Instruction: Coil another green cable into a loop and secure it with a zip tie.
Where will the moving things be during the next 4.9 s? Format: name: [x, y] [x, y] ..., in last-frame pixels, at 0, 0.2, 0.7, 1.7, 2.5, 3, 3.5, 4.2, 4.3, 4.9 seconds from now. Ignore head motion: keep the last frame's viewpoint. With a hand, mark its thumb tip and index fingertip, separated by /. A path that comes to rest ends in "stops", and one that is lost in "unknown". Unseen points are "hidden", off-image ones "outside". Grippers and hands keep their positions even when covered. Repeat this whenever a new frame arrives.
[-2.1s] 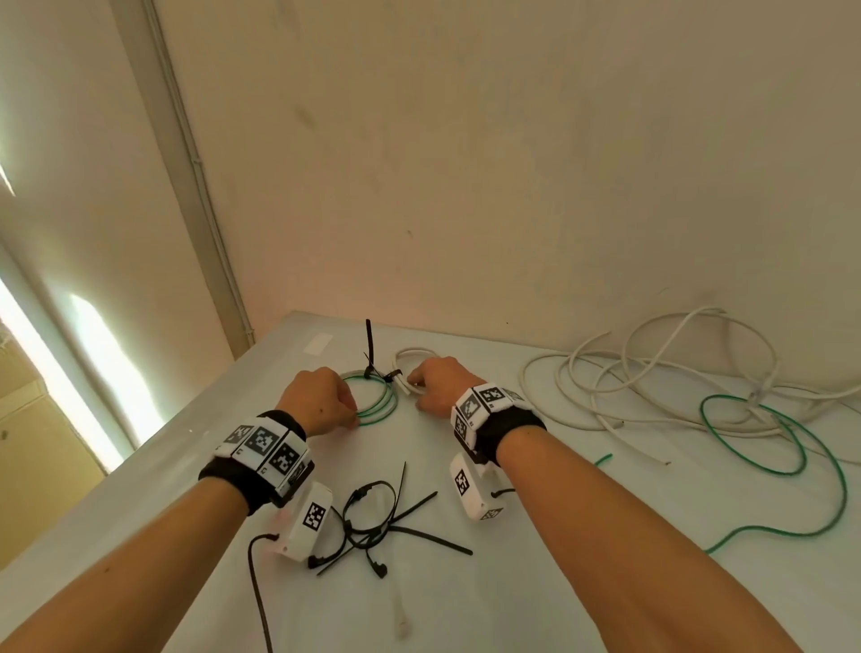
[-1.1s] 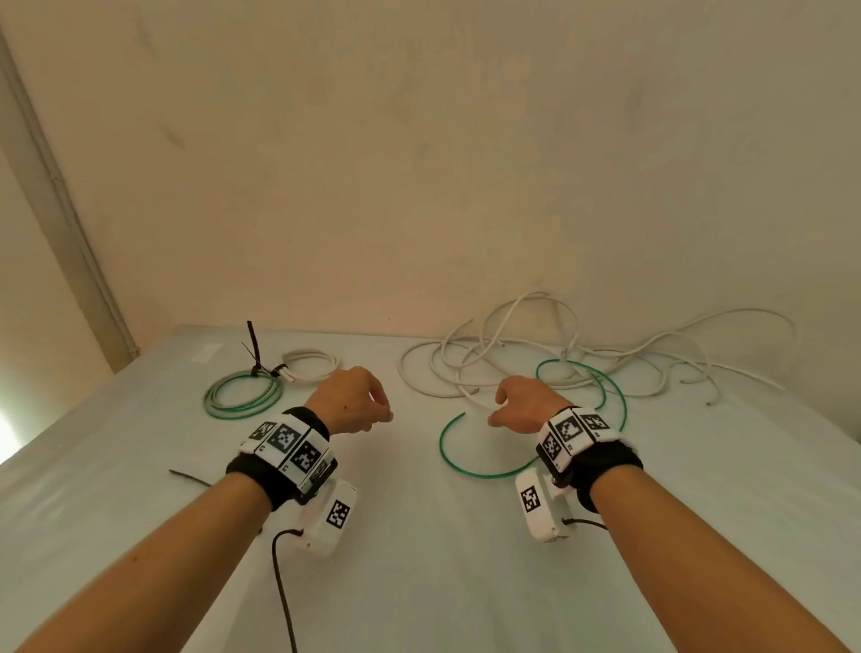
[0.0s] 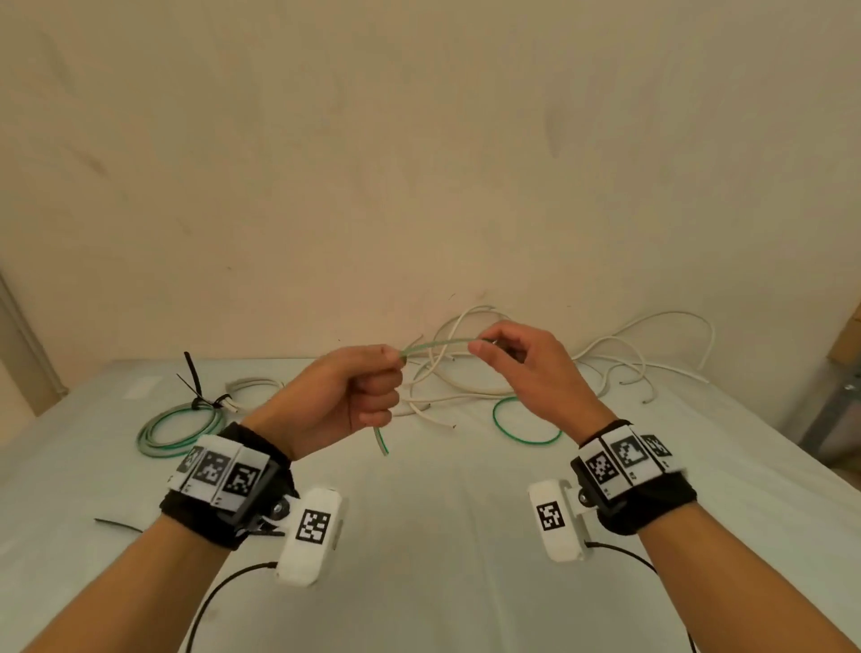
green cable: [471, 370] [456, 338] [435, 305] [411, 395] [399, 386] [408, 375] [404, 386] [388, 374] [383, 359] [385, 350]
left hand: [402, 357]/[389, 370] [383, 306]/[415, 317] [332, 255]/[337, 239] [398, 358]/[398, 385] [382, 358]/[357, 366] [381, 322]/[368, 345] [385, 335]/[405, 354] [367, 319]/[356, 335] [364, 304]/[357, 320] [325, 286]/[334, 299]
right hand: [472, 344]/[473, 354] [467, 310]/[460, 335] [455, 330]/[451, 341] [413, 385]/[418, 388] [405, 364]/[402, 389] [414, 334]/[437, 365] [414, 341]/[413, 370] [422, 340]/[423, 335] [417, 343]/[413, 344] [428, 329]/[415, 340]

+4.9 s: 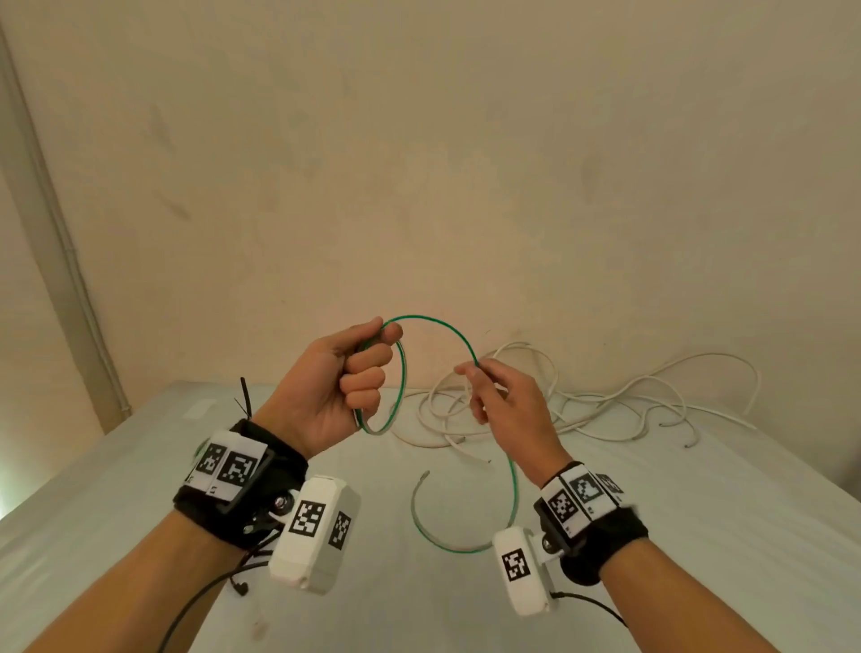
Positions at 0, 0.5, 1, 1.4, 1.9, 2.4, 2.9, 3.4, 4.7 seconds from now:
green cable: [430, 384] [420, 384] [397, 396] [407, 403] [429, 418] [428, 416] [437, 407] [449, 395] [461, 388]
left hand: [382, 325]/[391, 336] [399, 326]/[391, 360] [386, 298]/[410, 324] [427, 344]/[433, 365] [416, 352]/[391, 401] [413, 336]/[389, 382] [414, 339]/[393, 388] [417, 351]/[418, 395] [425, 362]/[446, 389]
right hand: [471, 366]/[458, 375] [448, 381]/[425, 399] [402, 429]/[394, 428] [440, 427]/[438, 416] [464, 379]/[451, 367] [436, 387]/[441, 400] [474, 347]/[483, 386] [499, 337]/[491, 380] [510, 334]/[505, 377]

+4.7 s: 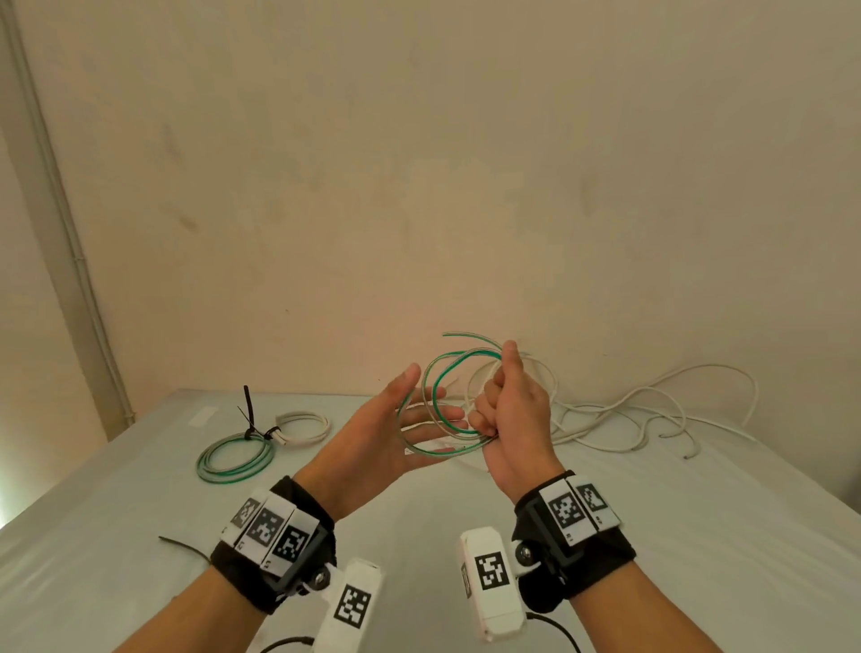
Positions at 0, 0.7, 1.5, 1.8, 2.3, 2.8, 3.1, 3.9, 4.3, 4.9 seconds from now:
green cable: [460, 397] [445, 408] [444, 433] [449, 425] [445, 427] [437, 433] [422, 452] [306, 473] [227, 472] [253, 467]
black zip tie: hidden hidden hidden hidden hidden hidden hidden hidden [272, 536] [314, 490]
left hand: [424, 371]/[445, 397] [393, 346]/[420, 354] [424, 389]/[429, 407] [429, 384]/[439, 393] [428, 364]/[460, 418] [437, 380]/[430, 411] [430, 387]/[414, 422] [304, 415]/[288, 441] [223, 423]/[215, 445] [250, 419]/[243, 439]
right hand: [508, 344]/[503, 386] [477, 378]/[458, 396] [459, 379]/[450, 388] [480, 368]/[469, 383] [478, 366]/[470, 385] [458, 378]/[464, 392] [434, 419]/[433, 404] [327, 433]/[322, 454] [264, 517]/[278, 515] [308, 472]/[316, 476]

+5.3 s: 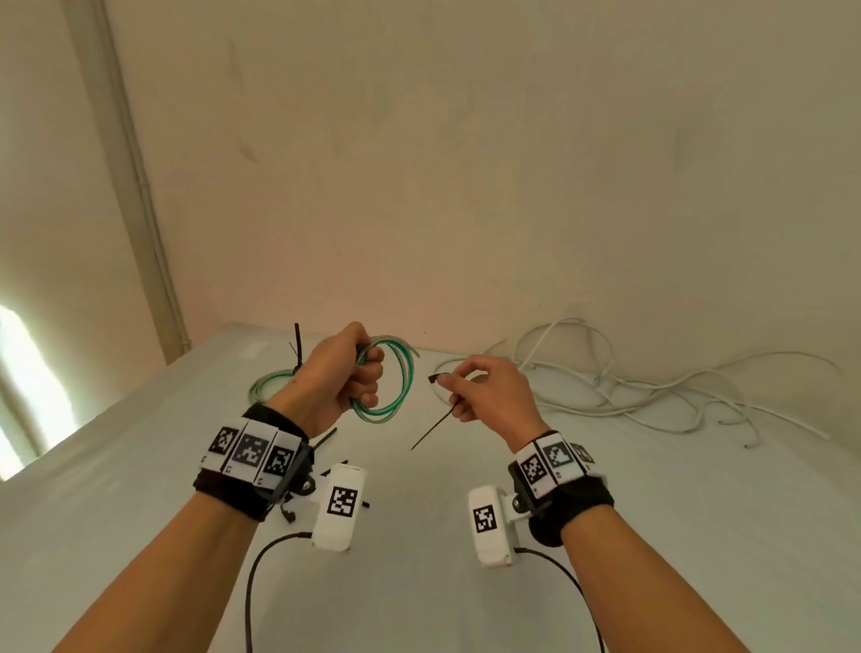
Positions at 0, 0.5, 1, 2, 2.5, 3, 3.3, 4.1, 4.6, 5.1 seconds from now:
green cable: [383, 380] [452, 375] [476, 385] [479, 403] [488, 398] [483, 396] [470, 393] [438, 385] stops
black zip tie: [444, 412] [516, 359] [510, 341] [493, 370] [501, 365] [499, 367] [496, 376] [491, 383] [486, 386] [480, 388]
left hand: [367, 345]/[368, 355] [438, 353]/[447, 367] [468, 338]/[478, 373] [481, 370]/[478, 393] [487, 370]/[478, 388] [485, 372]/[472, 385] [474, 372]/[461, 384] [465, 374]/[477, 350] [460, 379]/[464, 374] [462, 378]/[470, 368]
right hand: [441, 379]/[451, 386] [537, 333]/[539, 345] [502, 346]/[504, 356] [503, 359]/[506, 361] [505, 357]/[510, 358] [508, 360]/[510, 360] [501, 365]/[507, 368] [496, 370]/[499, 375] [491, 374]/[497, 375] [481, 380]/[484, 377]

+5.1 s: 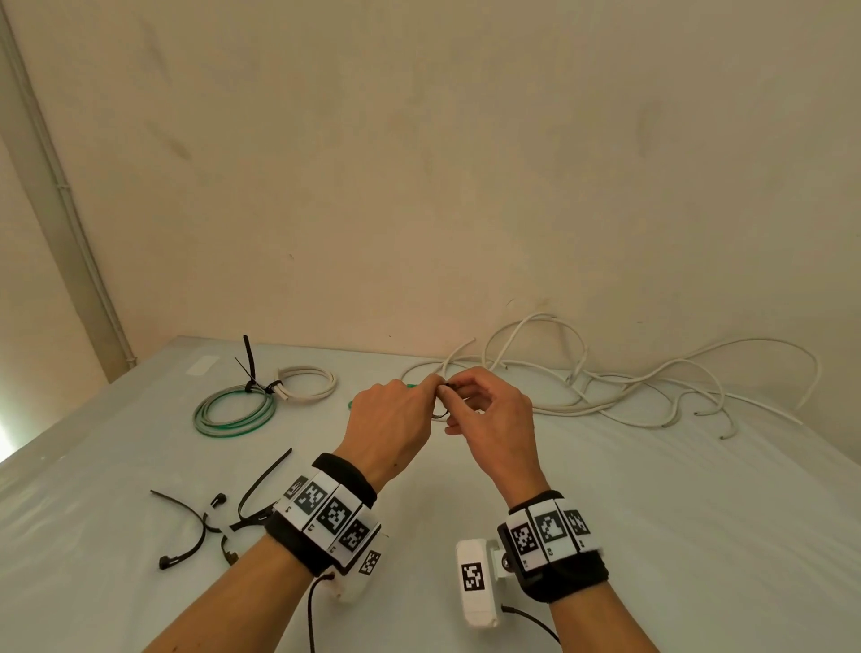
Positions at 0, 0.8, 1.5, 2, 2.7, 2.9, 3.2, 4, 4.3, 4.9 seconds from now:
green cable: [393, 401] [428, 413] [432, 430] [428, 460] [456, 439] [453, 443] [443, 451] [437, 410] [428, 411] [359, 404]
black zip tie: [441, 399] [449, 393] [440, 402] [457, 396] [473, 360] [472, 362] [462, 373] [441, 335] [429, 335] [393, 357]
left hand: [422, 388]/[431, 377] [441, 380]/[457, 370] [437, 380]/[461, 389] [441, 411]/[455, 425] [456, 389]/[469, 400] [453, 394]/[470, 403] [448, 400]/[466, 414] [427, 376]/[434, 368] [430, 381]/[425, 373] [338, 391]/[337, 400]
right hand: [442, 390]/[445, 387] [459, 374]/[457, 373] [446, 374]/[454, 376] [475, 361]/[478, 364] [466, 364]/[465, 368] [464, 362]/[465, 365] [457, 371]/[456, 375] [459, 374]/[445, 389] [451, 372]/[434, 380] [381, 406]/[380, 420]

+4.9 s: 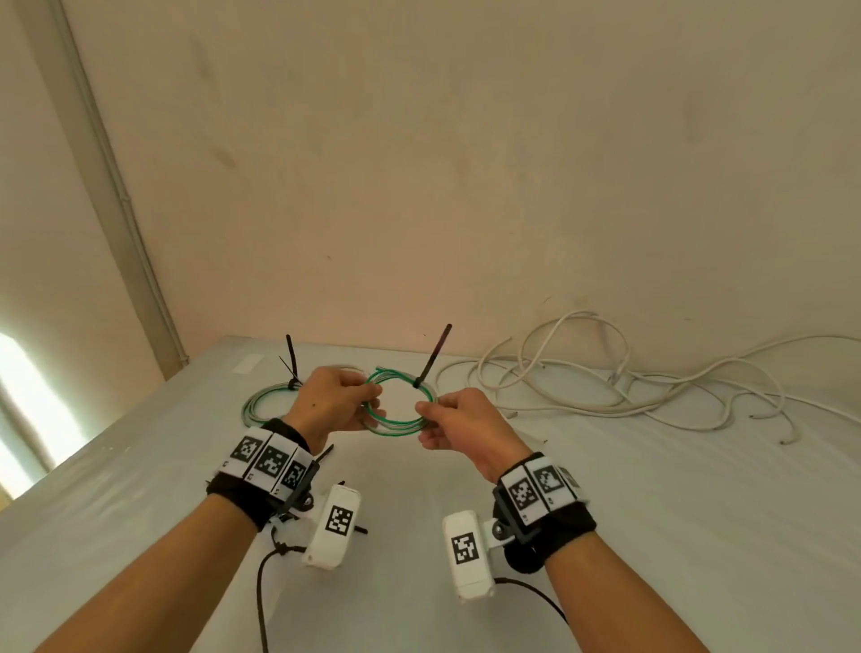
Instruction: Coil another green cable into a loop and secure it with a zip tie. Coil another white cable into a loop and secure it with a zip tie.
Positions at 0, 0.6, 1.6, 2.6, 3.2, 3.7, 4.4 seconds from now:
green cable: [400, 403] [272, 404] [272, 412] [272, 412] [272, 412] hidden hidden
black zip tie: [433, 355] [303, 361] [319, 369] [319, 369] [319, 369] hidden hidden
long white cable: [538, 377] [538, 377] [519, 384] [516, 369] [543, 356] [538, 273] [505, 216]
left hand: [378, 389]/[377, 398] [248, 405]/[246, 410] [330, 369]/[320, 378] [501, 351]/[506, 354] [496, 353]/[518, 378] [492, 238]/[515, 248] [404, 202]/[407, 228]
right hand: [420, 404]/[418, 418] [370, 424]/[372, 432] [470, 418]/[480, 407] [506, 400]/[500, 402] [524, 345]/[510, 349] [542, 349]/[545, 340] [616, 259]/[587, 279]

